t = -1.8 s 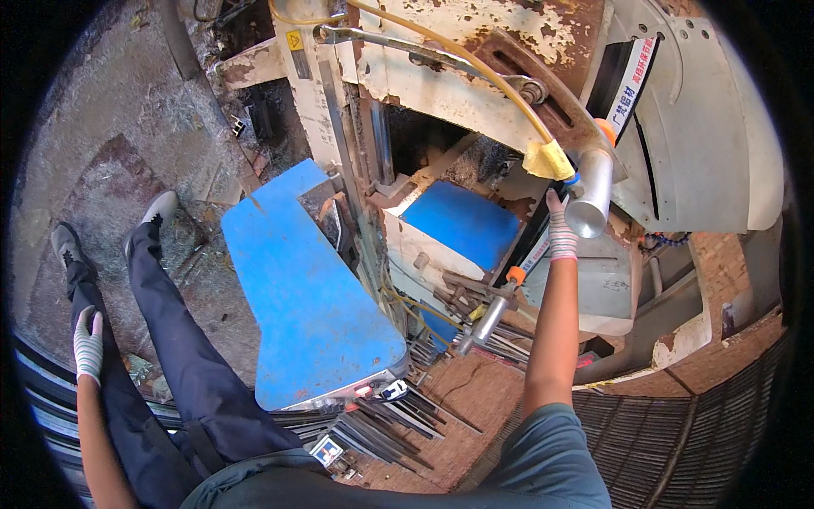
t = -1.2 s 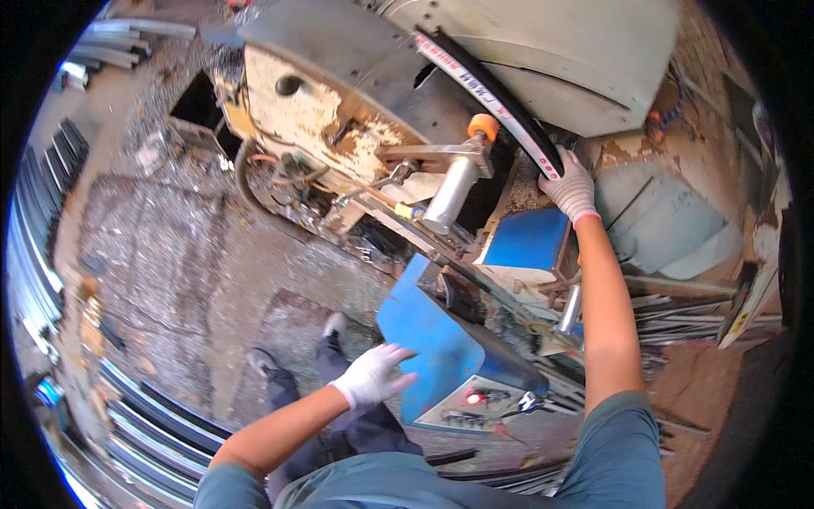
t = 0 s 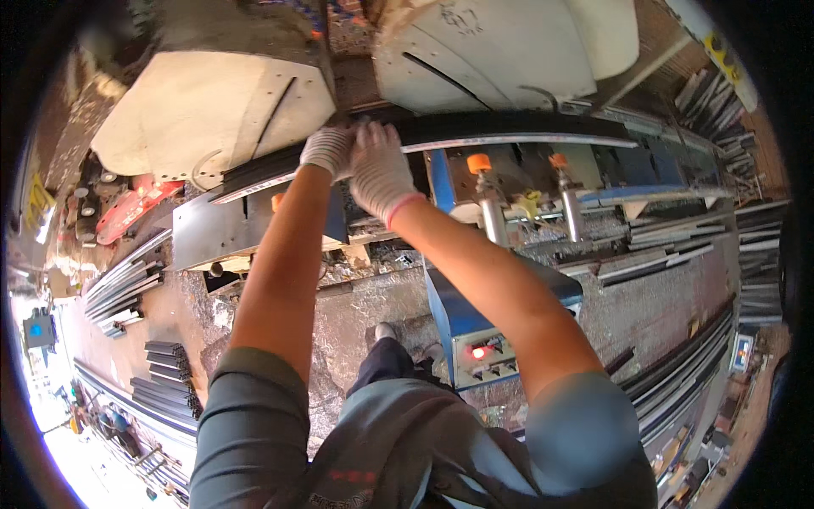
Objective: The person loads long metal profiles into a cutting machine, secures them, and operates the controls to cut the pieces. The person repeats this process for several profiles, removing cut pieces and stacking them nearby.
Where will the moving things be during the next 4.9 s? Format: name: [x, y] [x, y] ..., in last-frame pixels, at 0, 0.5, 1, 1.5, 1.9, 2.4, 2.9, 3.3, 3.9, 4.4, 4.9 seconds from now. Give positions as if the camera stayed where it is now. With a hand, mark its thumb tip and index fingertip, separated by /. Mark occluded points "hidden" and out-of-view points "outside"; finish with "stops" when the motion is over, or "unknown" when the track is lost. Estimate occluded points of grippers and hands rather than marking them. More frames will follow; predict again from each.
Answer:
long black aluminium profile with white label film: [413, 134] [397, 117] [414, 119] [410, 122] [412, 124] [413, 118] [429, 96] stops
left hand: [361, 156]/[364, 120] [349, 154]/[355, 112] [348, 155]/[355, 110] [353, 158]/[356, 115] [356, 159]/[361, 117] [361, 149]/[360, 113] [360, 389]/[347, 373] [387, 422]/[377, 412] [358, 434]/[348, 426] [383, 435]/[375, 426] [371, 438]/[369, 434]
right hand: [363, 167]/[367, 136] [529, 363]/[532, 360] [517, 362]/[528, 359] [519, 359]/[530, 358] [527, 356]/[528, 360] [523, 357]/[528, 351] [526, 352]/[529, 346] [529, 363]/[530, 357] [525, 364]/[528, 362] [523, 365]/[530, 356] [518, 364]/[529, 340]

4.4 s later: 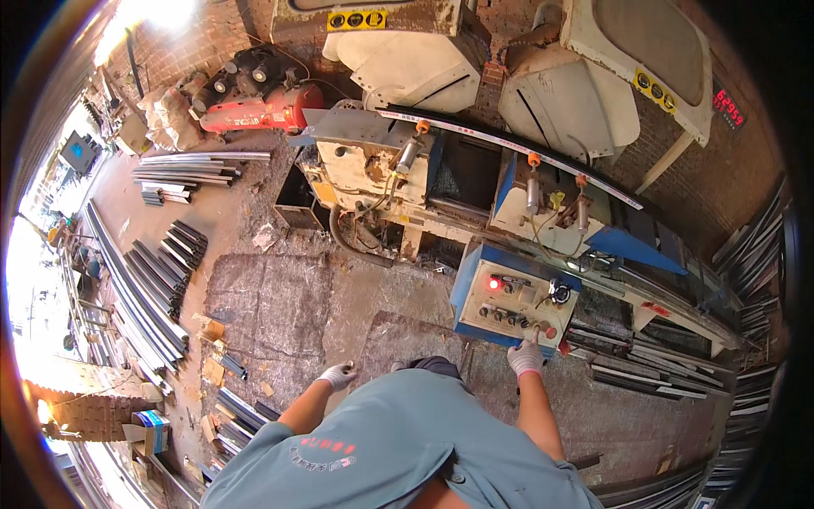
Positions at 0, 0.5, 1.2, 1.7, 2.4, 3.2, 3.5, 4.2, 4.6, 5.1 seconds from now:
left hand: [355, 375]/[350, 369] [340, 377]/[339, 376] [355, 381]/[350, 377] [340, 388]/[335, 386] [338, 386]/[332, 384] [331, 376]/[327, 375] [328, 376]/[325, 376] [341, 362]/[337, 360] [335, 378]/[330, 377] [315, 397]/[314, 395]
right hand: [516, 348]/[524, 347] [512, 345]/[527, 334] [513, 342]/[531, 338] [515, 341]/[531, 336] [520, 323]/[536, 320] [521, 327]/[532, 325] [538, 322]/[547, 320] [536, 317]/[551, 311] [526, 318]/[536, 317] [536, 321]/[543, 320]

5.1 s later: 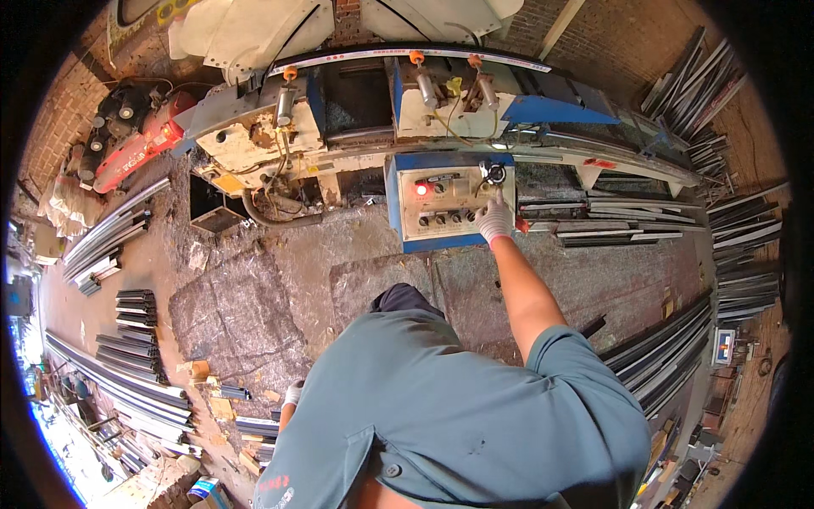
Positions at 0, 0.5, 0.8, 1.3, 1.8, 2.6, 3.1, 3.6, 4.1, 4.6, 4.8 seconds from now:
short black profile offcut: hidden hidden hidden [252, 86] [252, 86] [253, 91] [167, 136] hidden hidden hidden hidden
left hand: [313, 380]/[311, 379] [308, 350]/[308, 350] [309, 367]/[309, 368] [307, 360]/[308, 361] [270, 309]/[270, 312] [251, 99]/[244, 105] [170, 146]/[174, 147] [230, 256]/[229, 263] [221, 259]/[222, 262] [234, 288]/[233, 287] [224, 273]/[224, 272]
right hand: [482, 211]/[490, 208] [478, 210]/[486, 207] [473, 222]/[476, 214] [424, 227]/[431, 222] [431, 236]/[438, 235] [424, 268]/[436, 265] [347, 225]/[358, 229] [361, 118]/[370, 122] [388, 59]/[388, 68] [391, 54]/[391, 76] [391, 54]/[402, 76]

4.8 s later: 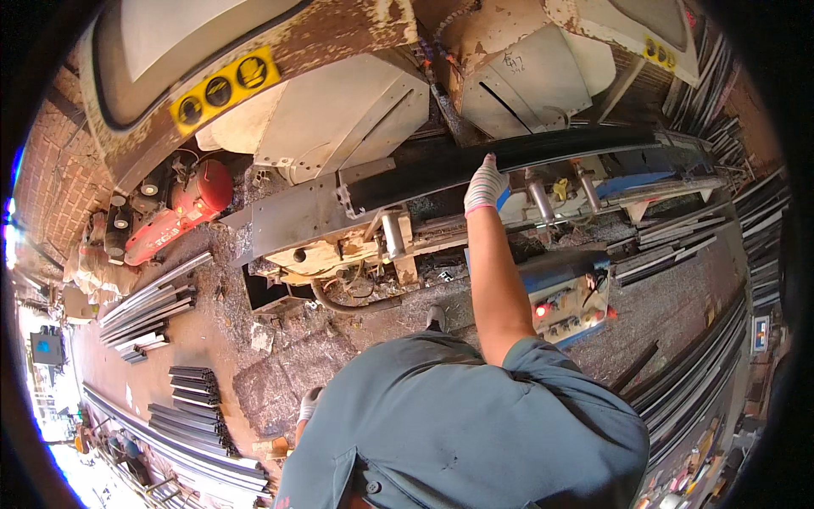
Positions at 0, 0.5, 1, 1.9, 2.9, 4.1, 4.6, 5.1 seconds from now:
long black aluminium profile with white label film: [502, 155] [558, 254] [626, 324] [672, 346] [595, 389] [648, 343] [567, 258] [411, 325]
left hand: [322, 387]/[320, 383] [323, 431]/[323, 431] [301, 414]/[303, 416] [336, 447]/[333, 443] [439, 481]/[445, 473] [404, 425]/[409, 405] [358, 412]/[360, 394] [334, 356]/[314, 313]
right hand: [495, 152]/[502, 172] [542, 246]/[560, 247] [600, 334]/[598, 334] [629, 373]/[623, 368] [616, 384]/[594, 373] [585, 379]/[588, 363] [541, 375]/[553, 354] [469, 327]/[469, 290]

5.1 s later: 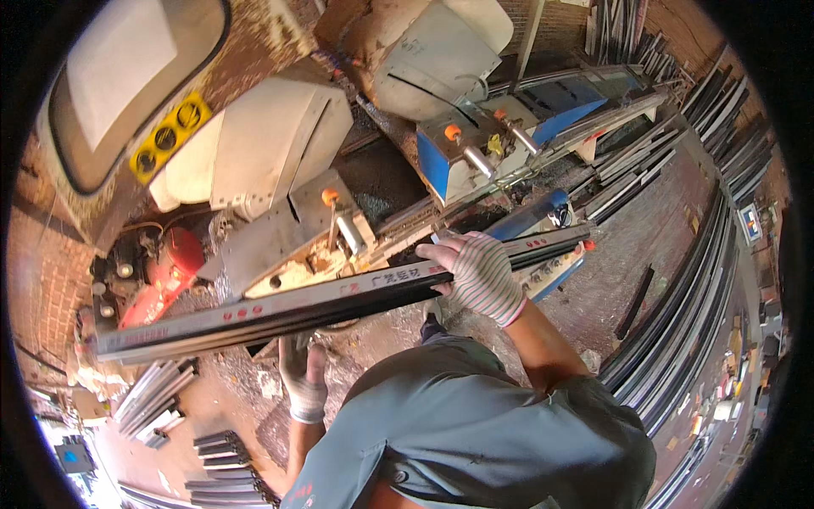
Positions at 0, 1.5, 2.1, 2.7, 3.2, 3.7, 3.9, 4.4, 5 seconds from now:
long black aluminium profile with white label film: [375, 290] [556, 110] [532, 72] [504, 99] [432, 143] [418, 130] [416, 132] [431, 125] [444, 122]
left hand: [321, 351]/[294, 318] [328, 289]/[316, 253] [299, 291]/[284, 257] [302, 306]/[284, 273] [327, 280]/[317, 247] [317, 199]/[314, 185] [319, 192]/[314, 181] [352, 179]/[343, 173] [372, 175]/[363, 170]
right hand: [439, 285]/[424, 248] [599, 94]/[590, 102] [565, 56]/[559, 63] [558, 62]/[549, 67] [480, 133]/[498, 138] [433, 127]/[456, 142] [424, 130]/[446, 141] [411, 139]/[431, 147] [421, 142]/[432, 149]

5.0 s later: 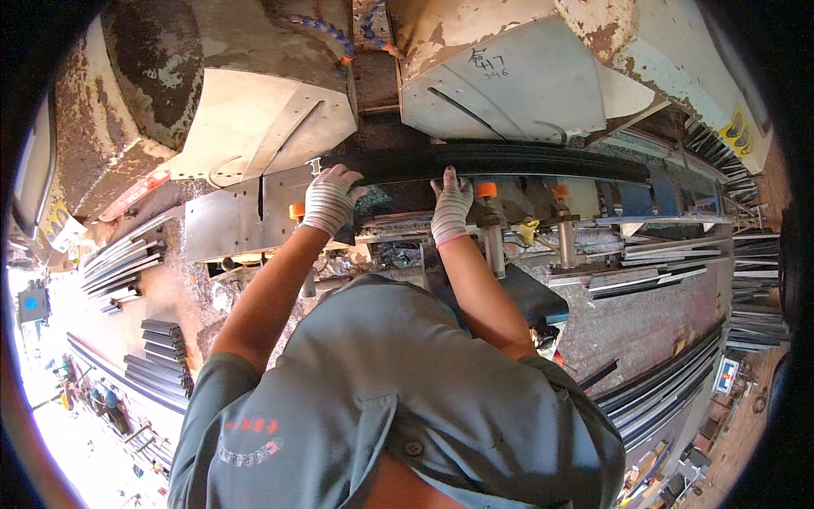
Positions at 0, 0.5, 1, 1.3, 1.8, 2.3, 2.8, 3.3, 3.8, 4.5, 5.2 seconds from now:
long black aluminium profile with white label film: [490, 159] [481, 159] [482, 160] [486, 161] [498, 160] [490, 161] [478, 160] [484, 160] [482, 164] [486, 159] [467, 173]
left hand: [366, 191]/[359, 178] [369, 193]/[361, 181] [369, 192]/[371, 180] [367, 192]/[371, 177] [369, 186]/[367, 173] [364, 193]/[357, 183] [347, 194]/[342, 185] [349, 196]/[339, 183] [359, 206]/[341, 190] [356, 200]/[342, 188] [340, 211]/[328, 205]
right hand: [449, 168]/[461, 174] [429, 183]/[428, 185] [419, 175]/[419, 176] [425, 173]/[427, 175] [449, 170]/[450, 173] [446, 173]/[445, 175] [423, 173]/[424, 175] [444, 172]/[442, 178] [444, 180]/[441, 181] [447, 175]/[448, 176] [439, 188]/[441, 191]

